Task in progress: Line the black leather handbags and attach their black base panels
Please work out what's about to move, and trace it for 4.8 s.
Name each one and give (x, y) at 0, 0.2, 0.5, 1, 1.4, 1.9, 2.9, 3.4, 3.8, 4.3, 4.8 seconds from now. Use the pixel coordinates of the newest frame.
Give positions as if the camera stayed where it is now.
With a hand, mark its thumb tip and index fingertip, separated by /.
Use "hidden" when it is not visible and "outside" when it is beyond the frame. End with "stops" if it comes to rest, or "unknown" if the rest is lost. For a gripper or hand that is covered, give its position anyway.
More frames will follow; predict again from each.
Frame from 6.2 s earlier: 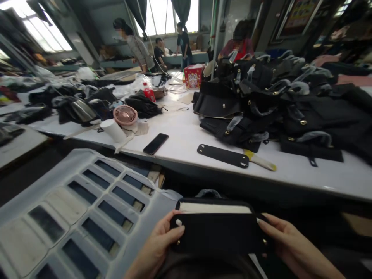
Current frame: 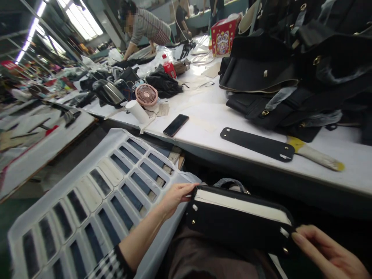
black base panel with gold studs: (239, 227) (239, 227) (232, 230) (235, 226) (237, 209) (239, 210) (238, 209) (230, 210) (230, 210) (238, 211) (238, 213)
black leather handbag: (241, 209) (240, 209) (240, 210) (240, 211) (240, 211) (240, 211) (240, 211) (240, 211) (240, 211) (238, 227) (236, 244)

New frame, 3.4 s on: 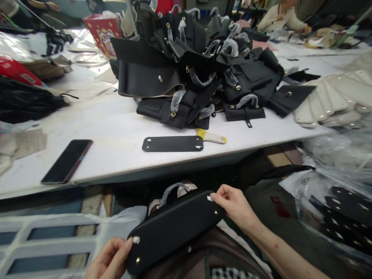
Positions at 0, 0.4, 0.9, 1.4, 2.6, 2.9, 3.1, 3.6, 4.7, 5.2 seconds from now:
black base panel with gold studs: (174, 230) (175, 229) (180, 228) (180, 230) (173, 231) (177, 229) (177, 232) (176, 228) (174, 229) (183, 223)
black leather handbag: (177, 236) (177, 236) (179, 260) outside (175, 259) (184, 253) (187, 258) (183, 256) (164, 250) (181, 252)
right hand: (212, 194)/(220, 202) (212, 193)/(219, 200) (213, 200)/(212, 198) (213, 205)/(211, 204) (217, 202)/(215, 196) (225, 210)/(223, 203) (205, 226)/(203, 204) (163, 229)/(163, 196) (189, 208)/(184, 188) (208, 195)/(201, 198)

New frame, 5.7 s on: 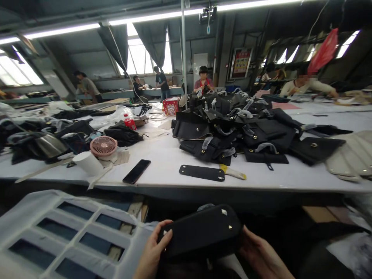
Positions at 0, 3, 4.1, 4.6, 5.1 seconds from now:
black base panel with gold studs: (201, 231) outside outside outside hidden
black leather handbag: (203, 246) outside outside outside hidden
left hand: (171, 229)/(172, 222) outside outside outside unknown
right hand: (240, 229)/(234, 230) outside outside outside outside

